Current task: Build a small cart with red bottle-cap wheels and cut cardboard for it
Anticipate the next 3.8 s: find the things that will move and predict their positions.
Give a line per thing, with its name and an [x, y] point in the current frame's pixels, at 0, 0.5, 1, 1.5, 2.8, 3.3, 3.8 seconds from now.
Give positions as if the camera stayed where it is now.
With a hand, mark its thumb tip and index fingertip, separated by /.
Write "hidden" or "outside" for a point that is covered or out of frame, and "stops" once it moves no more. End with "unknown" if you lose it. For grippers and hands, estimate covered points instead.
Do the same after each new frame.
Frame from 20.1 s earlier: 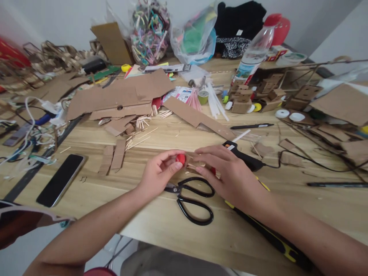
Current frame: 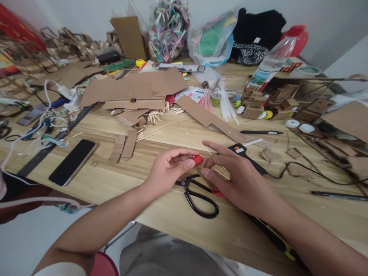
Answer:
red bottle cap: [197, 159] [199, 161] [255, 167] [257, 163] hidden [198, 159] [206, 148]
small cardboard cart with axle and red wheel: [216, 172] [219, 175] [276, 186] [270, 187] [204, 160] [185, 149] [186, 152]
left hand: [202, 161]/[200, 156] [199, 159]/[197, 154] [175, 131]/[171, 126] [246, 175]/[237, 176] [199, 155]/[197, 159] [195, 147]/[188, 151] [190, 152]/[188, 161]
right hand: [204, 166]/[207, 181] [207, 167]/[210, 181] [264, 174]/[266, 187] [263, 174]/[264, 188] [240, 169]/[225, 170] [204, 162]/[201, 163] [207, 153]/[200, 147]

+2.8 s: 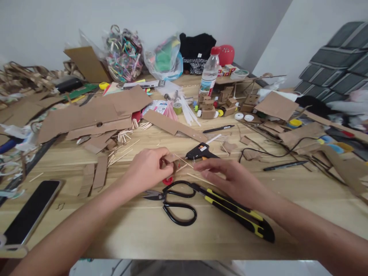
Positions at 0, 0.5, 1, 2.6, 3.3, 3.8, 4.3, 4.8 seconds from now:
red bottle cap: hidden [171, 168] [170, 158] [173, 162] [167, 188] [176, 180] [183, 158] [181, 160]
small cardboard cart with axle and red wheel: [172, 169] [152, 163] [154, 166] [156, 159] [161, 159] [163, 164] [173, 178] [173, 179]
left hand: [168, 165]/[166, 170] [160, 159]/[156, 164] [156, 165]/[157, 174] [157, 148]/[156, 148] [164, 150]/[159, 155] [171, 157]/[164, 161] [182, 175]/[175, 175] [181, 175]/[176, 176]
right hand: [200, 170]/[192, 173] [177, 169]/[175, 171] [171, 162]/[164, 158] [167, 167]/[172, 164] [168, 193]/[160, 188] [173, 185]/[171, 181] [184, 164]/[179, 157] [180, 166]/[178, 161]

